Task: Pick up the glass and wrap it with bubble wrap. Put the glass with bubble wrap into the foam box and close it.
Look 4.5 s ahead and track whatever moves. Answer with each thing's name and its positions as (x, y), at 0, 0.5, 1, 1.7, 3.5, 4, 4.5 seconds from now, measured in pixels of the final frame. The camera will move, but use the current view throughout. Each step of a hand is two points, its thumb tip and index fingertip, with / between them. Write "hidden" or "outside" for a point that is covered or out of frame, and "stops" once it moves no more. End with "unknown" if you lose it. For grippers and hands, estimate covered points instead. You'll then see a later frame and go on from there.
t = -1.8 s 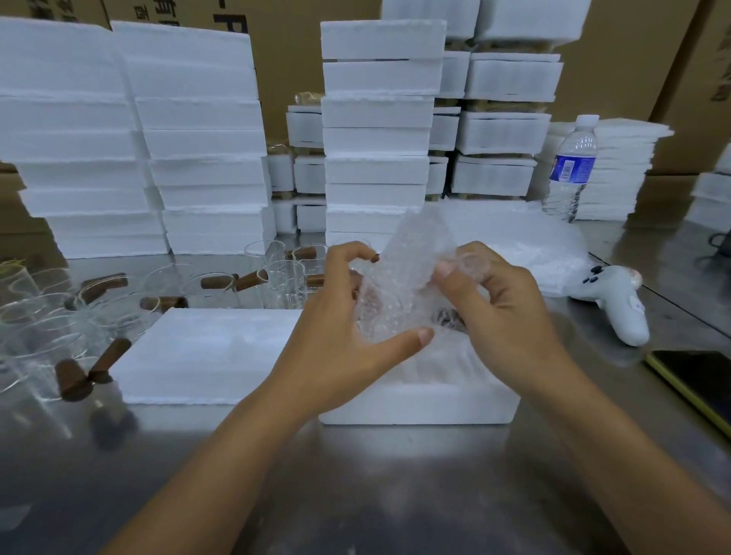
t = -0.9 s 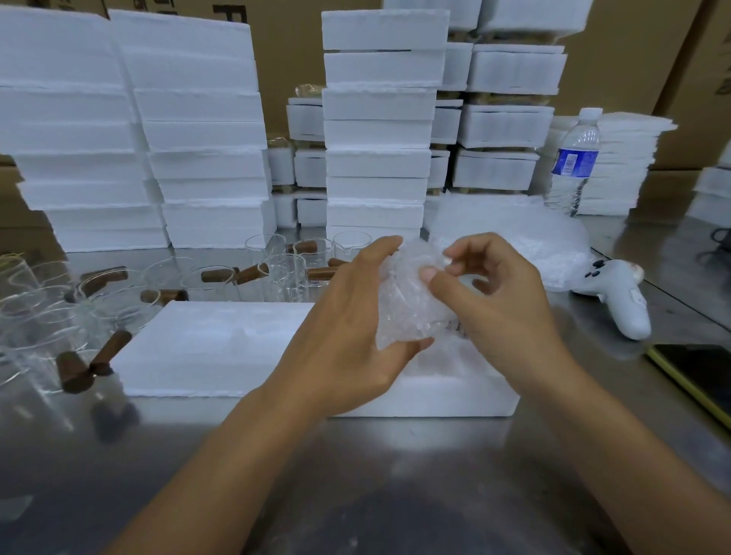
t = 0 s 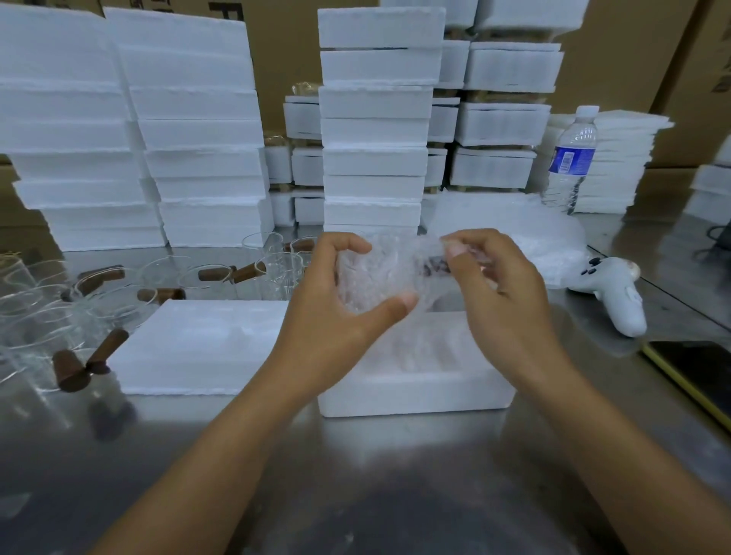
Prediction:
glass cup with wooden handle: (377, 275) (392, 303) (393, 320) (391, 325) (393, 323) (393, 323) hidden
bubble wrap sheet: (391, 272) (401, 302) (399, 317) (397, 323) (404, 321) (404, 321) hidden
white foam box base: (416, 368) (416, 368) (416, 368) (416, 368) (438, 357) (433, 367) (433, 367)
white foam box lid: (208, 344) (208, 344) (208, 344) (208, 344) (266, 286) (414, 207) (439, 289)
left hand: (419, 298)/(377, 249) (431, 336)/(384, 292) (425, 358)/(392, 300) (416, 364)/(379, 313) (289, 197)/(276, 160) (289, 195)/(309, 171) (316, 248)/(351, 236)
right hand: (447, 239)/(434, 248) (437, 283)/(436, 308) (428, 295)/(424, 309) (414, 296)/(415, 311) (478, 293)/(500, 329) (552, 210)/(506, 225) (494, 244)/(479, 257)

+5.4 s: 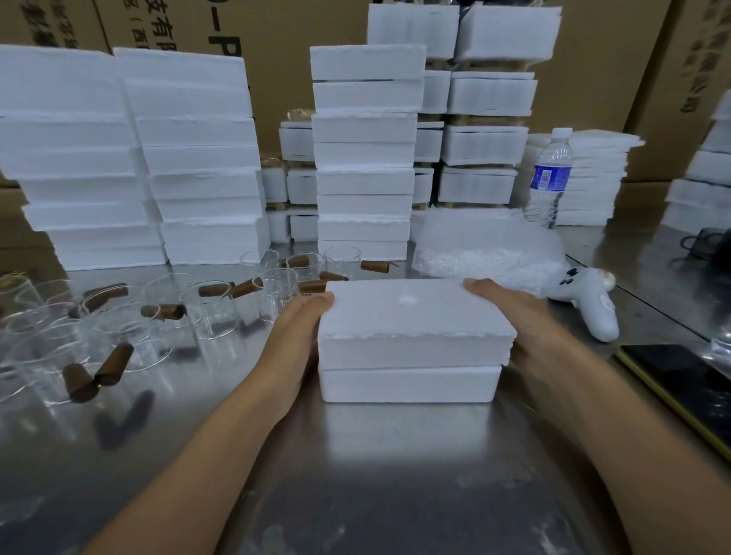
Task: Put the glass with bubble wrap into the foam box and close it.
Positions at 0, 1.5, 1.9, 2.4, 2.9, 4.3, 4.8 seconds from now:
white foam box base: (409, 381) (437, 320) (470, 260) (449, 261) (359, 253) (362, 276) (362, 276)
white foam box lid: (413, 320) (453, 272) (501, 223) (477, 222) (357, 219) (360, 245) (360, 245)
glass cup with wooden handle: (338, 263) (338, 263) (338, 263) (338, 263) (295, 297) (300, 302) (300, 302)
glass cup with wooden handle: (279, 292) (279, 292) (279, 293) (280, 294) (219, 326) (208, 332) (208, 332)
glass cup with wooden handle: (305, 270) hidden hidden hidden (257, 296) stops
left hand: (330, 294)/(339, 298) (348, 229)/(354, 221) (363, 267)/(346, 254) (327, 275)/(310, 278) (302, 295)/(292, 286) unknown
right hand: (457, 286)/(451, 298) (502, 259)/(477, 260) (551, 242)/(535, 232) (522, 233)/(503, 230) (378, 189)/(392, 207) unknown

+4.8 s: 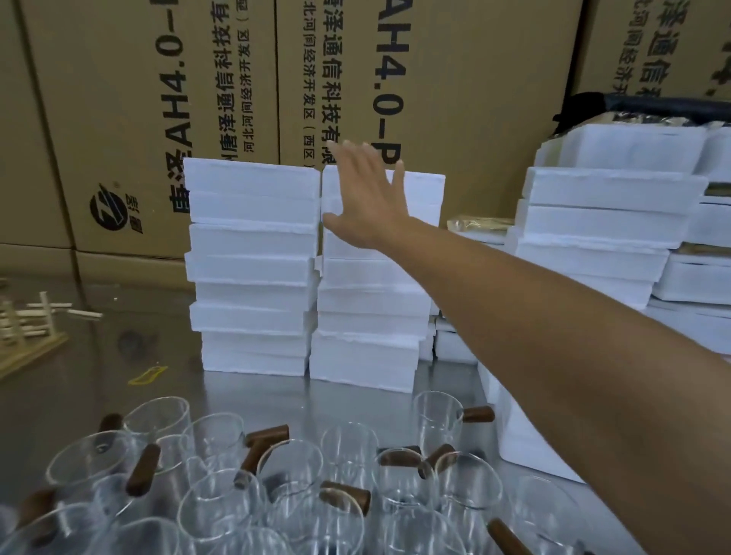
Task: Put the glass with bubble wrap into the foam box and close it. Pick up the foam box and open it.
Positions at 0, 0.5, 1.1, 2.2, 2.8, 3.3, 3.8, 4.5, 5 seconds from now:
white foam box lid: (388, 187) hidden hidden hidden outside outside outside outside outside
white foam box base: (386, 215) hidden hidden hidden outside outside outside stops

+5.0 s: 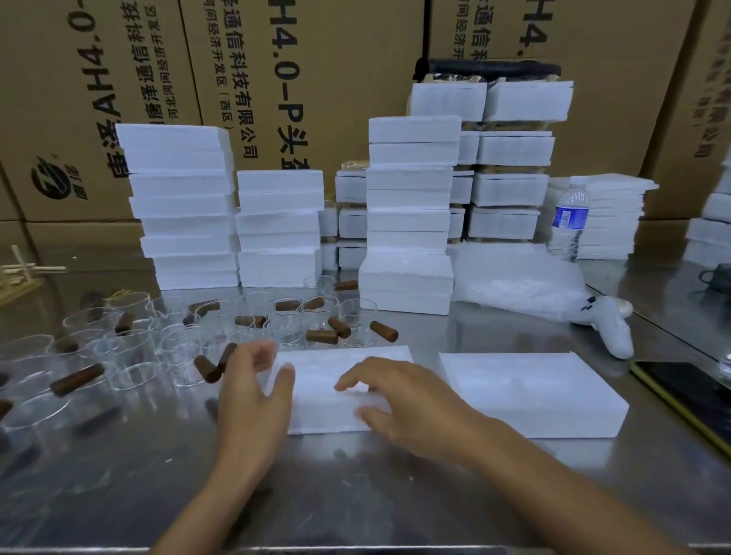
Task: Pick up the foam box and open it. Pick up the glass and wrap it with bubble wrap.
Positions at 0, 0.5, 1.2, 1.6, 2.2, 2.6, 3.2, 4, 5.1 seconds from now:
white foam box lid: (337, 389) (350, 385) (345, 373) stops
glass cup with wooden handle: (358, 320) (357, 320) (404, 272) (379, 274) (384, 275) (379, 269) (321, 256) (417, 278) (467, 242)
bubble wrap sheet: hidden hidden hidden (513, 267) (509, 272) (497, 265) (399, 325) (427, 354) (432, 327)
left hand: (285, 361)/(280, 345) (296, 367)/(298, 350) (402, 265)/(404, 258) (376, 268)/(385, 267) (385, 271)/(388, 260) (378, 265)/(383, 255) (313, 251)/(341, 245) (431, 280)/(413, 251) (426, 303)/(431, 307)
right hand: (350, 403)/(330, 383) (380, 327)/(390, 337) (449, 271)/(432, 292) (494, 308)/(500, 291) (476, 300)/(483, 272) (508, 225)/(509, 230) (394, 372)/(397, 373) (452, 298)/(442, 290) (496, 271)/(496, 259)

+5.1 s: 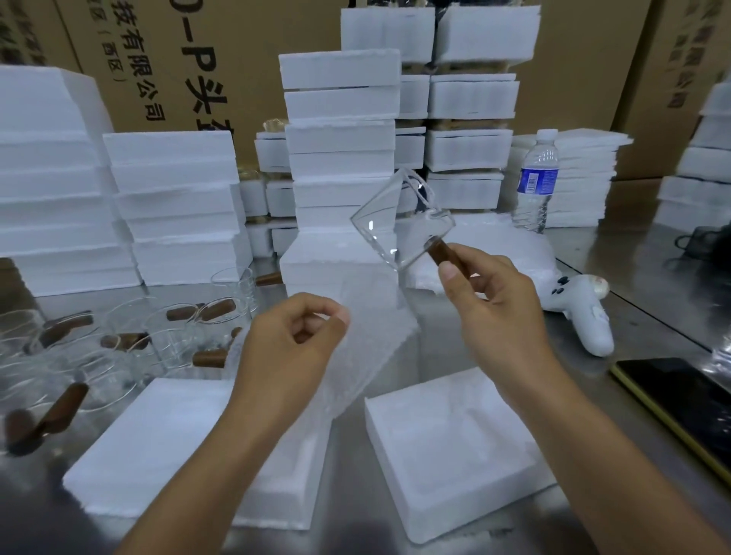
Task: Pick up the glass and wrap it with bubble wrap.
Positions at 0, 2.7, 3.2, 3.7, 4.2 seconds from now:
glass cup with wooden handle: (400, 220) (295, 277) (310, 303) (360, 327) (360, 332)
bubble wrap sheet: (348, 349) (356, 286) (380, 278) (412, 292) (375, 303)
left hand: (346, 309)/(350, 318) (323, 297)/(307, 254) (336, 298)/(328, 258) (406, 370)/(367, 271) (408, 366)/(373, 320)
right hand: (439, 260)/(436, 245) (444, 256)/(420, 277) (419, 285)/(418, 292) (431, 275)/(419, 280) (370, 330)/(360, 315)

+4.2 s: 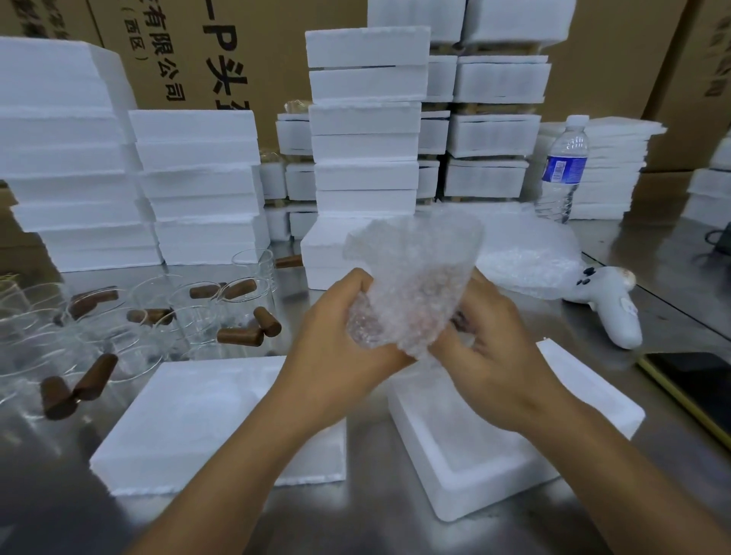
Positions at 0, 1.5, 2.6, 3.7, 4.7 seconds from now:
white foam box base: (508, 429) (508, 429) (508, 429) (500, 419) (438, 367)
glass cup with wooden handle: (391, 311) (413, 332) (419, 337) (454, 257) (415, 304)
bubble wrap sheet: (411, 280) (420, 322) (425, 335) (465, 257) (426, 304)
left hand: (438, 347)/(402, 301) (453, 378)/(424, 274) (452, 385)/(432, 282) (534, 514)/(510, 441) (432, 365)/(380, 277)
right hand: (404, 308)/(395, 293) (416, 286)/(433, 247) (403, 318)/(406, 283) (525, 254)/(516, 263) (482, 270)/(466, 282)

